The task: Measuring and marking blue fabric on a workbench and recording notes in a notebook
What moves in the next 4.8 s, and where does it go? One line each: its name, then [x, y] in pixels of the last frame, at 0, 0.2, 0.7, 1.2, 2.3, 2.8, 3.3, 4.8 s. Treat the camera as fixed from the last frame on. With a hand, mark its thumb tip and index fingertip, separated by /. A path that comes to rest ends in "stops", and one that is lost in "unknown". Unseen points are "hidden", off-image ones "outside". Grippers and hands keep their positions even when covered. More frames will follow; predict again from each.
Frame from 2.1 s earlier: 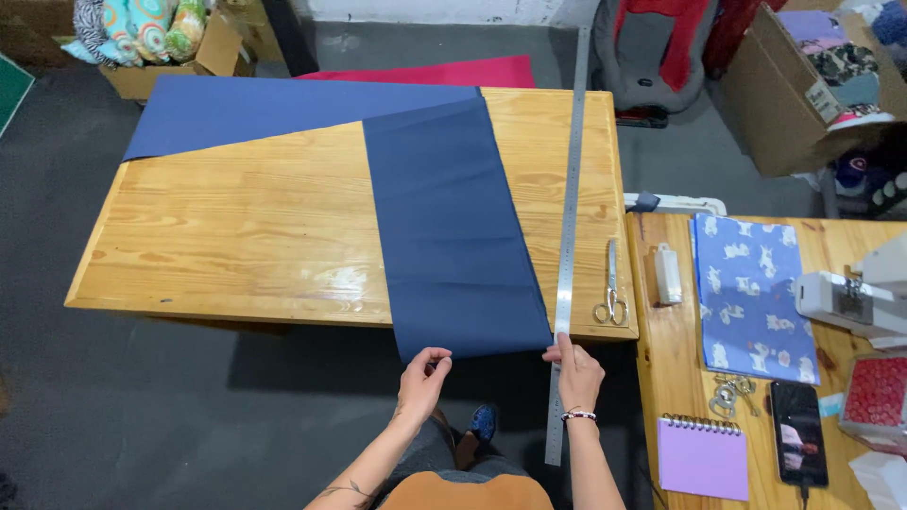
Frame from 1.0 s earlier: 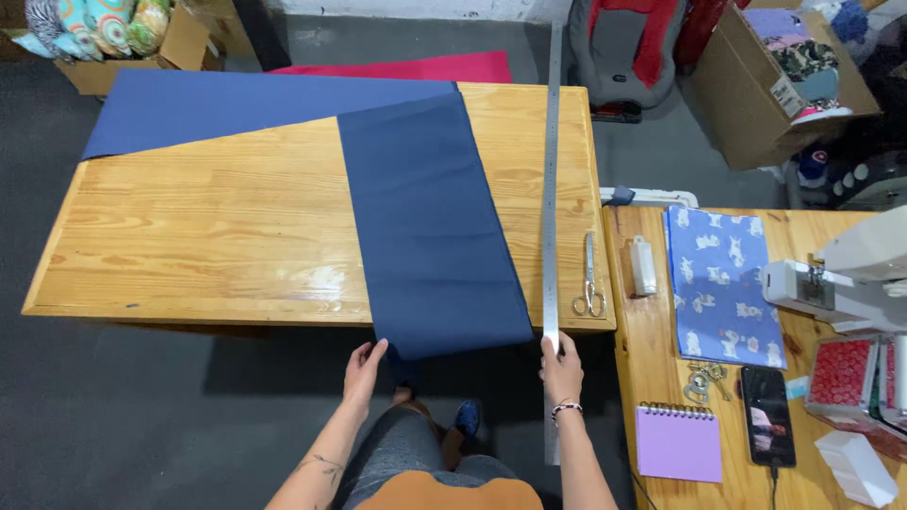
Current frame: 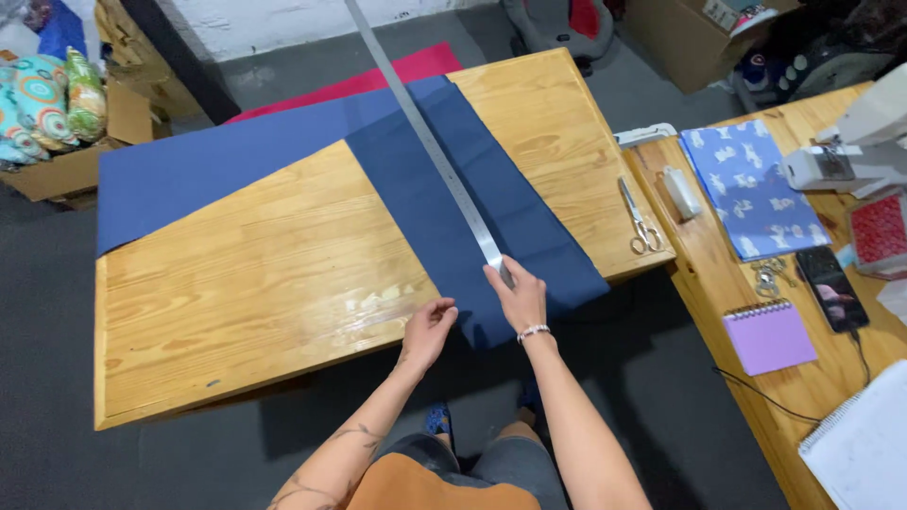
long steel ruler: [434, 150] [416, 161] [387, 123] [408, 159] [415, 174] [417, 175] [416, 173] [410, 125]
long folded blue fabric: [432, 177] [432, 177] [432, 177] [432, 177] [427, 176] [430, 178] [428, 175] [425, 148]
left hand: [454, 308]/[451, 301] [435, 292]/[427, 273] [470, 280]/[458, 242] [472, 274]/[467, 243] [472, 300]/[473, 259] [472, 298]/[474, 262] [473, 300]/[476, 263] [449, 232]/[427, 200]
right hand: [483, 268]/[498, 260] [460, 251]/[475, 242] [462, 258]/[473, 234] [525, 318]/[543, 323] [532, 334]/[544, 343] [536, 337]/[541, 342] [535, 340]/[541, 344] [531, 262]/[545, 269]

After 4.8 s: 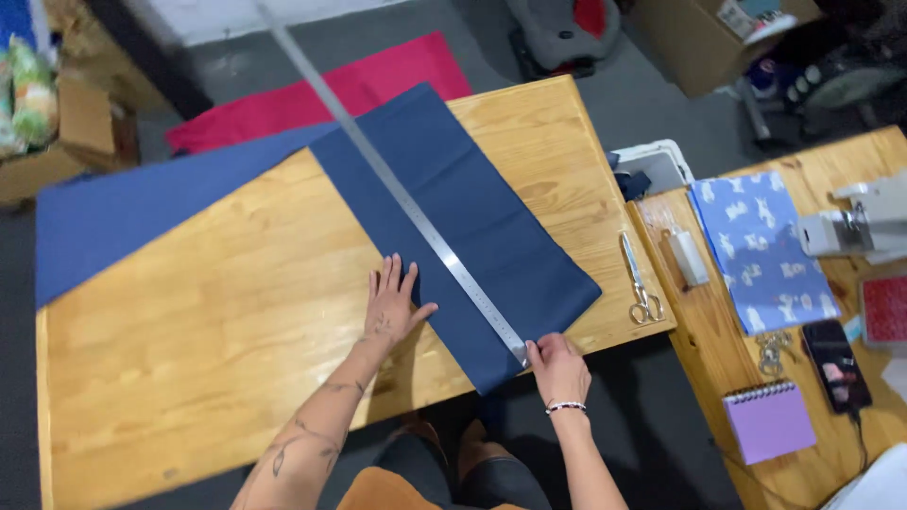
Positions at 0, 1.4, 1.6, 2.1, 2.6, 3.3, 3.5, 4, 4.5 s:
long steel ruler: [393, 184] [369, 181] [371, 184] [378, 191] [718, 397] stops
long folded blue fabric: [411, 191] [402, 200] [404, 202] [408, 204] [559, 290] stops
left hand: [436, 303]/[412, 264] [453, 374]/[446, 312] [452, 380]/[448, 318] [447, 389]/[452, 326] [456, 391]/[471, 343] [620, 363]/[622, 317] [619, 355]/[586, 295] [612, 355]/[589, 296] [619, 358]/[594, 301]
right hand: [525, 343]/[540, 349] [491, 353]/[542, 312] [486, 357]/[540, 309] [496, 368]/[551, 324] [586, 422]/[609, 414] outside outside outside outside

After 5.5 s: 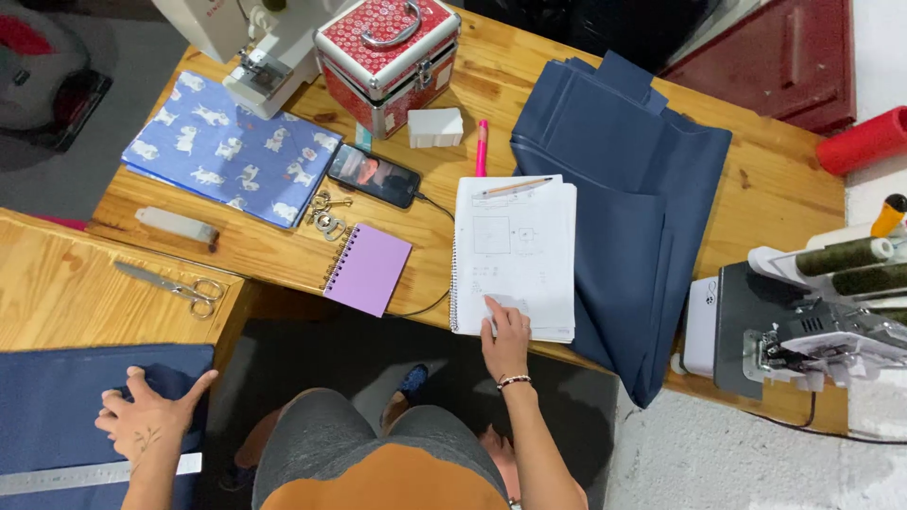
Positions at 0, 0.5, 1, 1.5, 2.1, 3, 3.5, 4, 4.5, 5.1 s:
left hand: [216, 374]/[132, 370] [215, 374]/[132, 370] [217, 375]/[133, 369] [216, 375]/[133, 370] [216, 374]/[132, 371] [401, 376]/[399, 369] [420, 394]/[409, 389] [427, 404]/[410, 398] [409, 384]/[415, 407] [401, 392]/[424, 398]
right hand: [487, 320]/[486, 299] [487, 321]/[482, 306] [487, 321]/[491, 303] [487, 321]/[491, 302] [466, 342]/[452, 371] [375, 415]/[403, 341] [368, 438]/[401, 350] [371, 444]/[395, 362] [395, 411]/[392, 411] [387, 417]/[379, 419]

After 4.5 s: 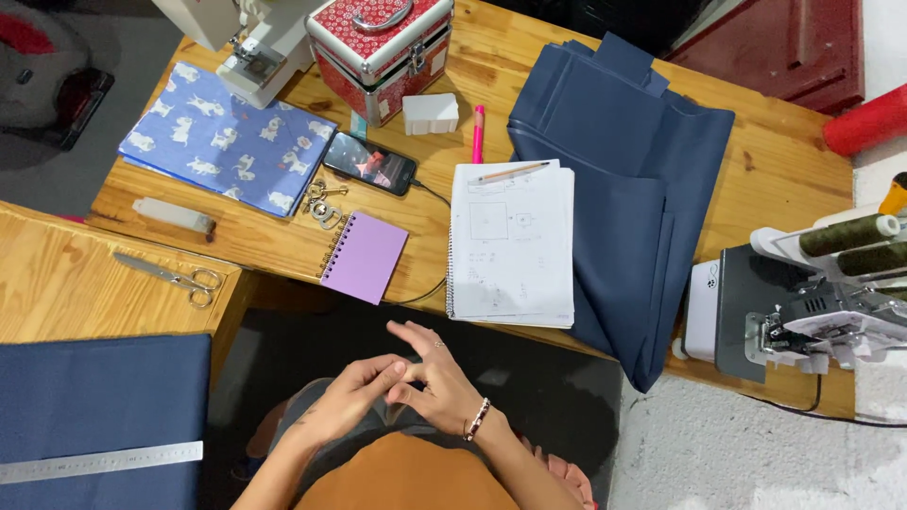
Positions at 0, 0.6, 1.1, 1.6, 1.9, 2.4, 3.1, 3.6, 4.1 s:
left hand: [403, 364]/[409, 388] [395, 373]/[419, 380] [396, 375]/[421, 375] [388, 375]/[418, 376] [396, 373]/[420, 369] [397, 372]/[422, 372] [394, 370]/[421, 366] [398, 367]/[423, 363] [403, 361]/[397, 389]
right hand: [388, 390]/[387, 392] [380, 396]/[374, 399] [379, 399]/[381, 400] [379, 400]/[377, 397] [380, 395]/[381, 397] [383, 398]/[383, 396] [382, 389]/[381, 389] [384, 389]/[382, 387] [382, 393]/[375, 368]

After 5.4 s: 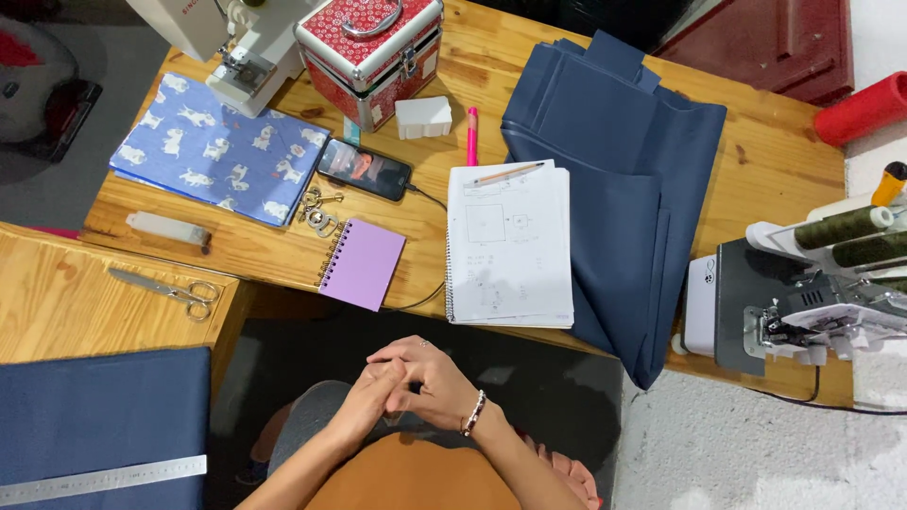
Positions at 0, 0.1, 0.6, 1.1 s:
left hand: [402, 360]/[387, 398] [397, 354]/[385, 396] [393, 351]/[398, 386] [304, 365]/[309, 405]
right hand: [387, 403]/[374, 380] [387, 401]/[384, 396] [396, 374]/[386, 384] [297, 405]/[312, 400]

